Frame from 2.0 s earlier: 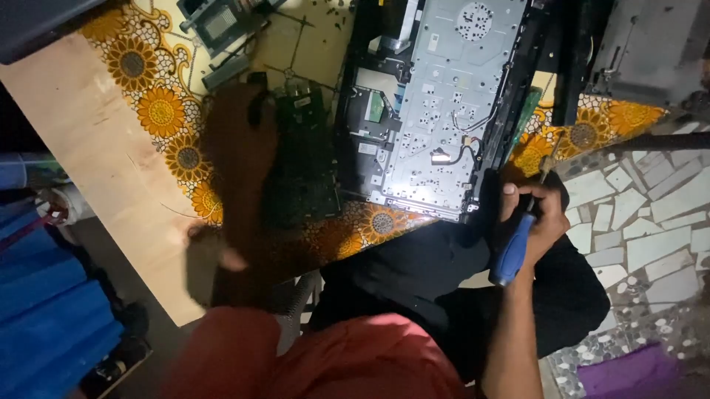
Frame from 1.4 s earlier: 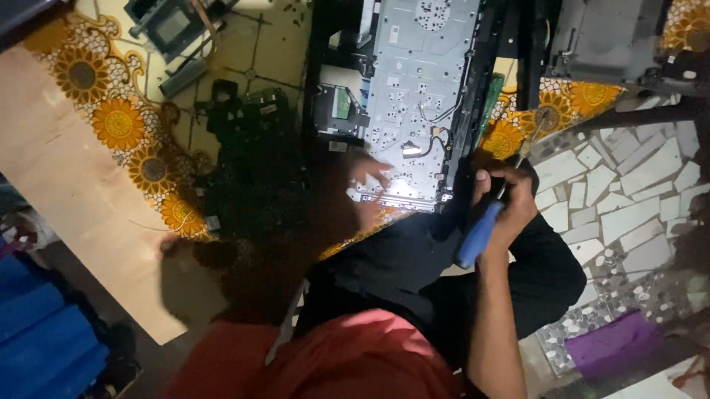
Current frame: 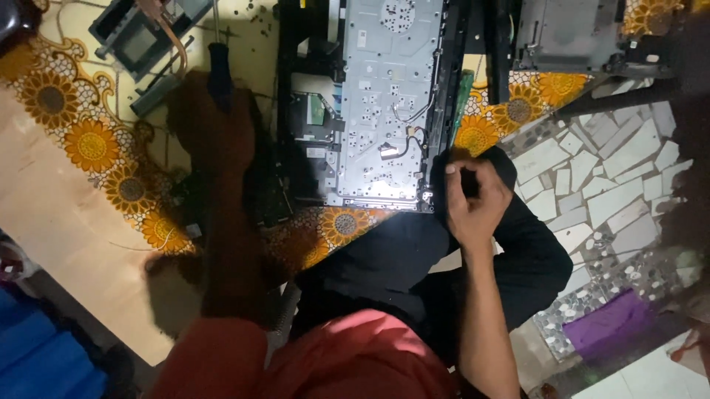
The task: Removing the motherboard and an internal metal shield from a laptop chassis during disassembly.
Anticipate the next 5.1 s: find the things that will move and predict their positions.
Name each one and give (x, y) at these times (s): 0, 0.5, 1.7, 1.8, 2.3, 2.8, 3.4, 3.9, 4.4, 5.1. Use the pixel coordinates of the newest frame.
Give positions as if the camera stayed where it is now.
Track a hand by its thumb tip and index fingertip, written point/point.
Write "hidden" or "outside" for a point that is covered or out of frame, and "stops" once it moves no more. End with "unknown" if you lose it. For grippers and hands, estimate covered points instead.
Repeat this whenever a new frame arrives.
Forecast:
blue-handled screwdriver: (219, 64) (224, 77) (225, 79) stops
long black plastic bar: (498, 51) (498, 51) (522, 28) (545, 26) (582, 26) (566, 23) stops
thin black shield sheet: hidden hidden hidden hidden hidden hidden (491, 10) (491, 10) (491, 15) (495, 35)
left hand: (239, 85)/(218, 87) (237, 94)/(219, 89) (238, 97)/(218, 89) (238, 96)/(219, 88) (245, 105)/(218, 92) (244, 109)/(215, 92) (247, 114)/(221, 96) (245, 108)/(219, 91) stops
right hand: (452, 171)/(455, 167) (490, 125)/(500, 124) (518, 80)/(512, 84) (541, 69)/(534, 77) (571, 68)/(582, 69) (559, 56)/(578, 63) (476, 43)/outside (475, 75)/(486, 23) (496, 55)/(500, 45) (512, 79)/(507, 63)

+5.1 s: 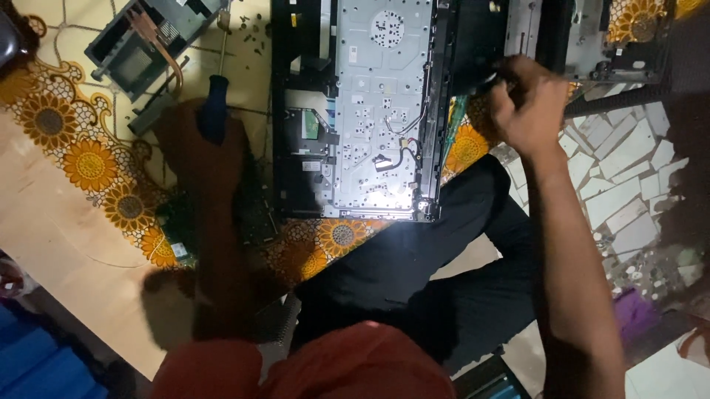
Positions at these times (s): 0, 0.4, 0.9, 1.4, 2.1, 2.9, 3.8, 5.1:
thin black shield sheet: (483, 42) (540, 32) (603, 144) (501, 186) (456, 195) (462, 183) (298, 148) (353, 150)
black display cable with connector: (384, 163) (384, 163) (384, 163) (384, 163) (384, 163) (384, 163) (384, 163) (411, 139)
left hand: (234, 117)/(205, 107) (230, 121)/(203, 107) (237, 118)/(192, 93) (427, 236)/(418, 176) (395, 211)/(387, 171) (396, 210)/(398, 187) (249, 185)/(245, 171) (308, 139)/(308, 117)
right hand: (502, 85)/(496, 69) (591, 39)/(596, 17) (645, 208)/(659, 196) (544, 234)/(557, 239) (505, 237)/(519, 226) (507, 228)/(522, 210) (464, 198)/(467, 187) (415, 147)/(415, 127)

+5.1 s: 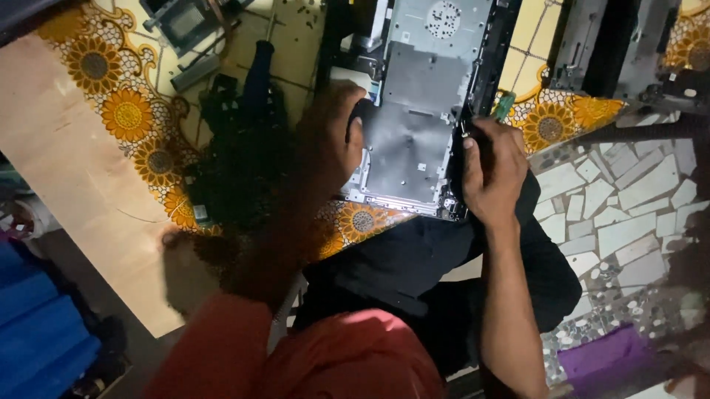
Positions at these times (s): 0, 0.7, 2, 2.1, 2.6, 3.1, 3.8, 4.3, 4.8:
thin black shield sheet: (408, 131) (409, 111) (408, 110) (409, 110) (407, 106) (408, 113) stops
black display cable with connector: (464, 131) (453, 137) (437, 130) stops
left hand: (363, 113)/(370, 90) (420, 176)/(437, 134) (429, 194)/(426, 137) (427, 192)/(426, 138) (424, 193)/(425, 143) (403, 171)/(388, 121) (383, 188)/(398, 151) (389, 168)/(389, 163) (396, 154)/(388, 160)
right hand: (469, 138)/(473, 118) (471, 141)/(477, 123) (486, 176)/(488, 175) (485, 177)/(487, 174) (488, 179)/(491, 173) (488, 173)/(489, 172) stops

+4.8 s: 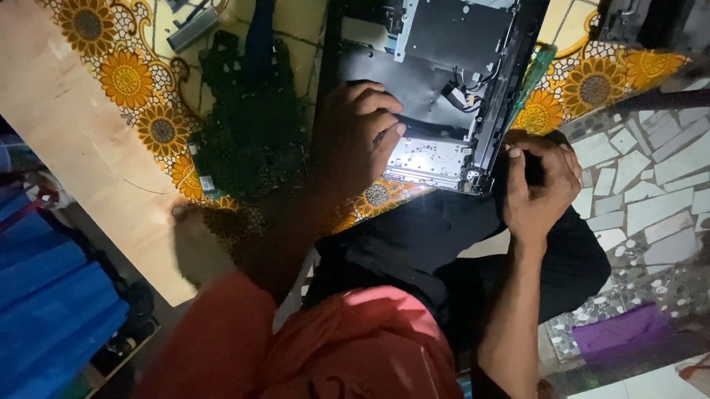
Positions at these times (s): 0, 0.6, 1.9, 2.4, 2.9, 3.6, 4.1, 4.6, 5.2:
thin black shield sheet: (422, 75) (418, 74) (410, 79) (411, 77) (411, 77) (408, 86) (408, 83) (409, 73) (410, 67)
left hand: (407, 123)/(398, 130) (410, 129)/(406, 124) (412, 156)/(416, 125) (412, 151)/(419, 129) (413, 155)/(417, 127) (418, 181)/(417, 149) (409, 162)/(415, 148) (394, 146)/(408, 137) (404, 150)/(405, 134)

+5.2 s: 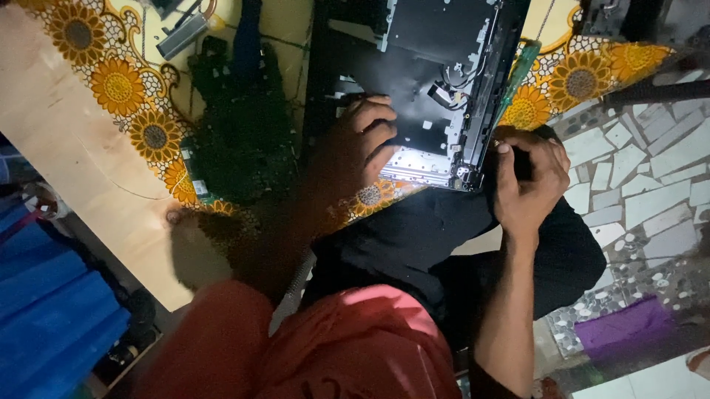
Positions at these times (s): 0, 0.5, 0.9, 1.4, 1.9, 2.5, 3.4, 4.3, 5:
black display cable with connector: (442, 94) (442, 94) (442, 94) (442, 94) (442, 94) (442, 94) (442, 94) (442, 94) (482, 102)
left hand: (400, 149)/(400, 133) (394, 136)/(397, 129) (398, 149)/(403, 133) (419, 152)/(429, 95) (422, 148)/(426, 91) (425, 168)/(435, 95) (436, 155)/(449, 131) (443, 153)/(443, 142) (442, 153)/(444, 142)
right hand: (506, 139)/(503, 139) (503, 141)/(503, 139) (507, 139)/(507, 140) (508, 151)/(509, 147) (505, 145)/(510, 139) (509, 145)/(507, 143) (507, 140)/(504, 139) (506, 141)/(506, 137) (482, 106)/(481, 96)

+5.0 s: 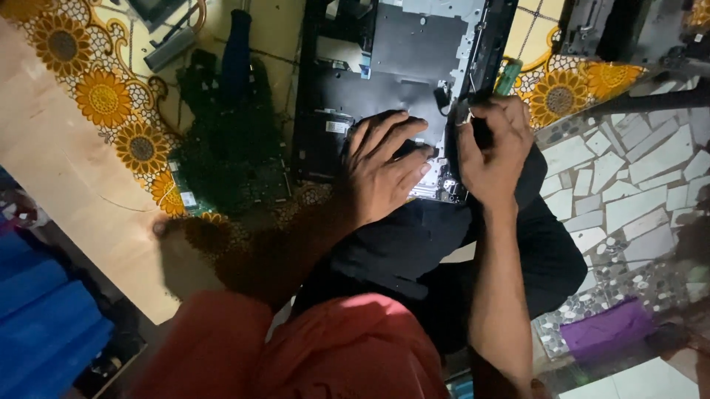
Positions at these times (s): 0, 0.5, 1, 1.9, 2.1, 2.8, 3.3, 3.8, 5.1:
left hand: (430, 163)/(431, 152) (436, 184)/(437, 146) (399, 162)/(409, 132) (386, 163)/(386, 152) (387, 168)/(389, 150) (387, 154)/(392, 146) (385, 153)/(384, 157) (391, 159)/(398, 135) (395, 155)/(391, 155)

